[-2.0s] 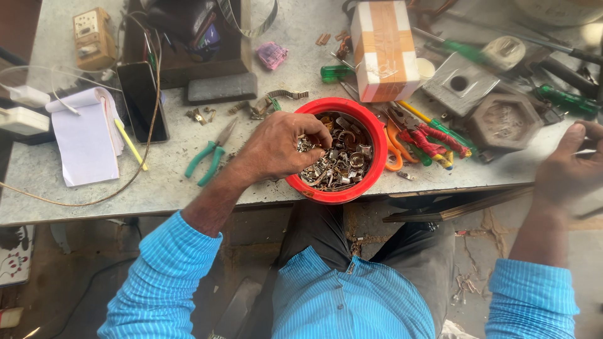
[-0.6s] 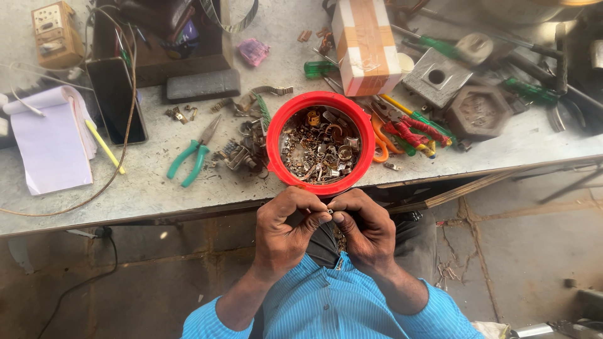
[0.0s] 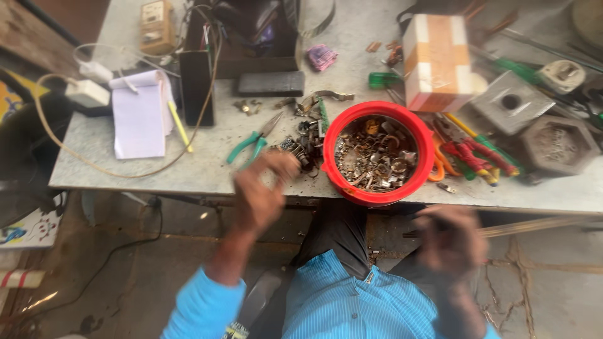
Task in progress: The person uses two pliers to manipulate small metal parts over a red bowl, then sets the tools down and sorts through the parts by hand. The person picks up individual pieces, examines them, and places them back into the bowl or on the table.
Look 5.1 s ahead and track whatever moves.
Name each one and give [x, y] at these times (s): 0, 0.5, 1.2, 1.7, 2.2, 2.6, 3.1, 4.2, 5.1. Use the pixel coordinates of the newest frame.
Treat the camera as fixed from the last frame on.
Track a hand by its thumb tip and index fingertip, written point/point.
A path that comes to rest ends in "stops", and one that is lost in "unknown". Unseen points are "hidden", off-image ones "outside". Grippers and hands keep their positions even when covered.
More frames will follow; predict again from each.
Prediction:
left hand: [289, 168]/[290, 168] [246, 101]/[251, 98] [262, 116]/[260, 107] [315, 164]/[312, 152] [314, 167]/[306, 160] [310, 170]/[300, 164] stops
right hand: [422, 215]/[434, 212] [500, 168]/[511, 170] [498, 172]/[511, 173] [401, 163]/[396, 150] [383, 158]/[368, 150] [366, 177]/[366, 173] [355, 166]/[352, 159] [366, 158]/[357, 153] [361, 173]/[356, 167]

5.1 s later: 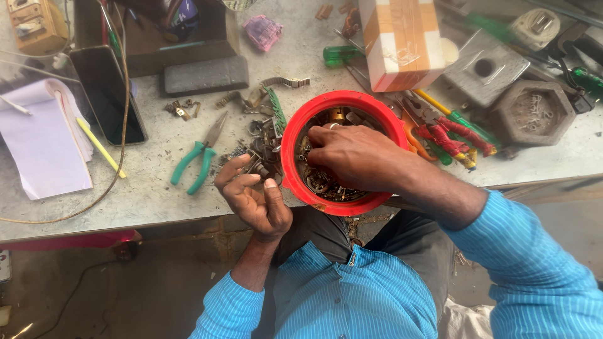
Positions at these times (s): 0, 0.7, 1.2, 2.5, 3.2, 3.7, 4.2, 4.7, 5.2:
small metal contact piece: hidden hidden hidden hidden hidden [300, 240] [185, 107] hidden hidden
left hand: [269, 180]/[256, 176] [273, 240]/[283, 224] [272, 239]/[293, 242] [267, 244]/[287, 264] [310, 244]/[314, 244] [293, 243]/[295, 238] [185, 108]/[183, 99] [187, 222]/[186, 213] [235, 249]/[235, 242]
right hand: [326, 169]/[320, 162] [368, 198]/[346, 183] [317, 160]/[303, 159] [372, 183]/[374, 186] [353, 206]/[349, 204] [331, 259]/[332, 246] [359, 228]/[369, 220] [365, 173]/[342, 165] [322, 165]/[323, 159]

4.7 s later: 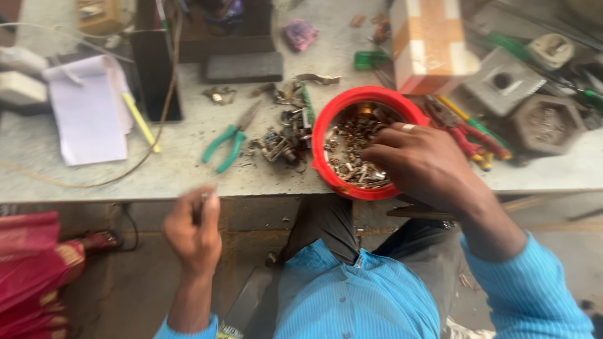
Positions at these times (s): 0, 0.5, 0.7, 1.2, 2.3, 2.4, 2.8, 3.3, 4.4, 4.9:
tiny metal part: hidden hidden hidden hidden [336, 263] [341, 259] [335, 240] hidden hidden [320, 227]
left hand: [213, 198]/[212, 190] [251, 232]/[252, 226] [254, 231]/[255, 225] [260, 231]/[261, 225] [337, 268]/[332, 258] [340, 266]/[336, 256] [330, 245]/[327, 240] [405, 184]/[397, 166] [374, 202]/[372, 195] [314, 237]/[314, 230]
right hand: [386, 166]/[365, 155] [343, 159]/[344, 154] [345, 158]/[343, 150] [342, 157]/[336, 154] [339, 265]/[336, 268] [344, 257]/[337, 263] [337, 237]/[333, 236] [402, 175]/[405, 173] [371, 198]/[370, 194] [317, 227]/[307, 225]

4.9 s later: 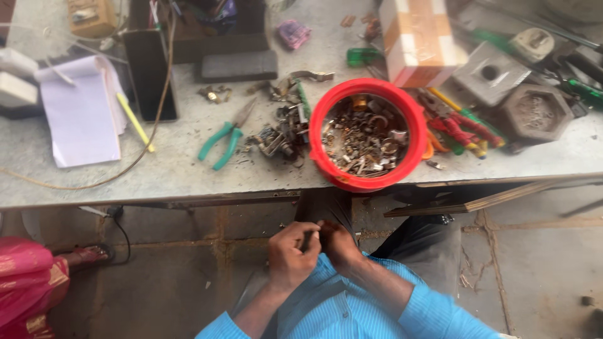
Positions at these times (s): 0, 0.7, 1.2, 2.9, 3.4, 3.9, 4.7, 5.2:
left hand: [313, 236]/[314, 229] [280, 214]/[279, 210] [283, 215]/[283, 205] [282, 234]/[302, 220] unknown
right hand: [316, 227]/[306, 226] [205, 84]/[217, 95] [214, 35]/[192, 40] [374, 251]/[373, 247] outside outside [424, 167]/[416, 144] [375, 145]/[369, 140]

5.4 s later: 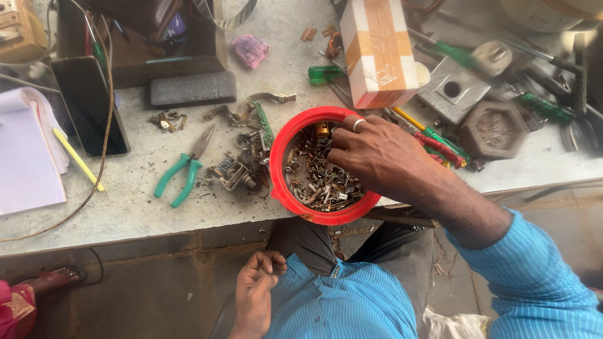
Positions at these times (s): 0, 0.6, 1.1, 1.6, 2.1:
right hand: [348, 166]/[341, 161] [320, 173]/[315, 166] [329, 191]/[332, 184] [348, 158]/[340, 151] [317, 191]/[315, 185]

